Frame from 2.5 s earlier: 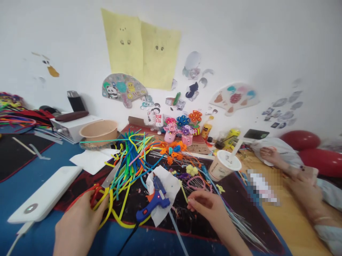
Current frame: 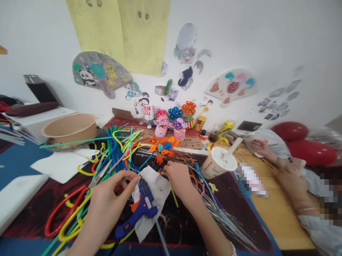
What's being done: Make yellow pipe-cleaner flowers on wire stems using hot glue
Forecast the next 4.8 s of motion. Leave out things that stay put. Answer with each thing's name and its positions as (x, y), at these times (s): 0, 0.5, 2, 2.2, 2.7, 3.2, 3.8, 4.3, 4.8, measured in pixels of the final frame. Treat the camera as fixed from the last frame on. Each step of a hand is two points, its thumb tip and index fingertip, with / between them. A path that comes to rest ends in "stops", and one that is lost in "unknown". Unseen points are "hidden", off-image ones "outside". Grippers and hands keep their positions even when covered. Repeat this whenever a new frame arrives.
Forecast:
yellow pipe-cleaner flower piece: (164, 171) (171, 169) (199, 174) (192, 173) (197, 166) (206, 170) (197, 182) (200, 177) (184, 182)
left hand: (138, 179)/(136, 182) (149, 183)/(148, 189) (184, 176)/(185, 173) (191, 176)/(191, 177) (177, 158)/(168, 168) (171, 151)/(171, 153) (196, 175)/(196, 179) (155, 153)/(151, 158) (142, 213)/(137, 201)
right hand: (166, 171)/(164, 176) (171, 170)/(173, 176) (199, 173)/(196, 185) (194, 174)/(189, 183) (199, 165)/(195, 175) (205, 173)/(203, 178) (196, 180)/(193, 188) (202, 177)/(198, 186) (184, 183)/(182, 188)

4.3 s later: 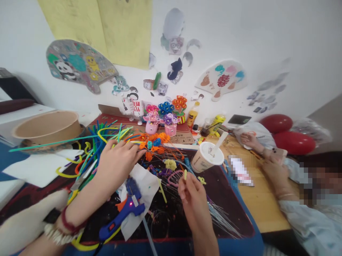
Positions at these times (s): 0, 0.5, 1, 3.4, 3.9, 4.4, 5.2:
yellow pipe-cleaner flower piece: (185, 174) (170, 180) (150, 203) (149, 188) (150, 188) (159, 185) (184, 189)
left hand: (140, 153)/(136, 157) (128, 214)/(124, 202) (122, 218)/(121, 205) unknown
right hand: (186, 175)/(183, 184) (170, 181)/(168, 186) (152, 202)/(148, 206) (152, 185)/(151, 196) (153, 185)/(152, 197) (161, 183)/(164, 198) (187, 188)/(186, 199)

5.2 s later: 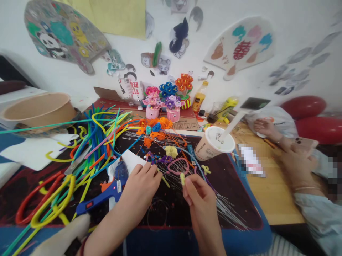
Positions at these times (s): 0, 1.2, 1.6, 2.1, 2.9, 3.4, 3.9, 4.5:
yellow pipe-cleaner flower piece: (183, 178) (170, 178) (168, 178) (167, 177) (176, 173) (182, 177) (182, 172) (170, 162)
small yellow pipe-cleaner petal: hidden (167, 179) (166, 179) (165, 178) (174, 174) (180, 177) (180, 173) (168, 162)
small yellow pipe-cleaner petal: hidden hidden hidden hidden hidden hidden (159, 156) (155, 163)
left hand: (155, 179)/(158, 181) (162, 179)/(160, 190) (161, 177)/(160, 187) (159, 174)/(159, 184) (153, 160)/(152, 163) (164, 158)/(161, 154) (163, 152)/(159, 159) (160, 161)/(153, 167)
right hand: (186, 177)/(185, 189) (172, 177)/(171, 188) (170, 177)/(169, 188) (168, 178)/(169, 187) (179, 172)/(177, 182) (186, 175)/(181, 184) (186, 171)/(181, 181) (175, 160)/(170, 171)

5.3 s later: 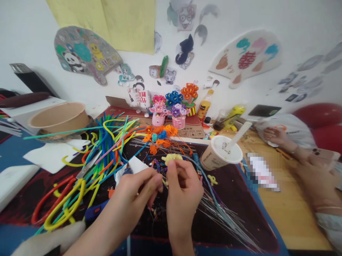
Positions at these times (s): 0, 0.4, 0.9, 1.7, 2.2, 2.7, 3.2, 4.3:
yellow pipe-cleaner flower piece: (168, 160) (166, 160) (164, 160) (163, 171) (160, 173) (159, 173) (157, 174) (160, 179)
small yellow pipe-cleaner petal: (166, 161) (164, 161) (162, 161) (161, 174) (159, 174) (158, 174) (156, 175) (158, 180)
small yellow pipe-cleaner petal: (163, 180) (164, 183) (161, 181) (156, 176) (156, 175) (156, 174) (155, 175) (157, 181)
left hand: (160, 178)/(158, 198) (160, 183)/(163, 188) (157, 183)/(161, 187) (151, 184)/(155, 185) (149, 184)/(152, 183) (147, 185)/(151, 185) (148, 186)/(151, 184) (149, 187)/(151, 192)
right hand: (170, 162)/(167, 167) (168, 162)/(166, 168) (165, 162)/(164, 168) (167, 170)/(163, 180) (162, 171)/(160, 181) (162, 172)/(159, 180) (160, 172)/(157, 181) (158, 179)/(165, 183)

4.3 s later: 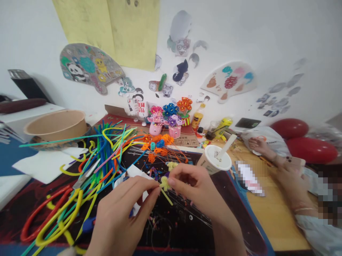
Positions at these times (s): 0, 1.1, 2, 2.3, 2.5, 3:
yellow pipe-cleaner flower piece: (165, 183) (163, 184) (163, 186) (158, 182) (143, 175) (131, 133)
small yellow pipe-cleaner petal: (164, 184) (162, 185) (162, 187) (157, 184) (141, 176) (129, 136)
small yellow pipe-cleaner petal: (162, 186) (161, 185) (160, 188) (156, 185) (140, 178) (127, 137)
left hand: (155, 191)/(158, 195) (154, 189)/(161, 196) (154, 190)/(155, 197) (143, 179)/(144, 184) (142, 165)/(140, 177) (124, 126)/(124, 143)
right hand: (163, 184)/(169, 187) (161, 183)/(167, 189) (161, 185)/(167, 192) (157, 178)/(163, 187) (139, 171)/(148, 179) (132, 136)/(134, 138)

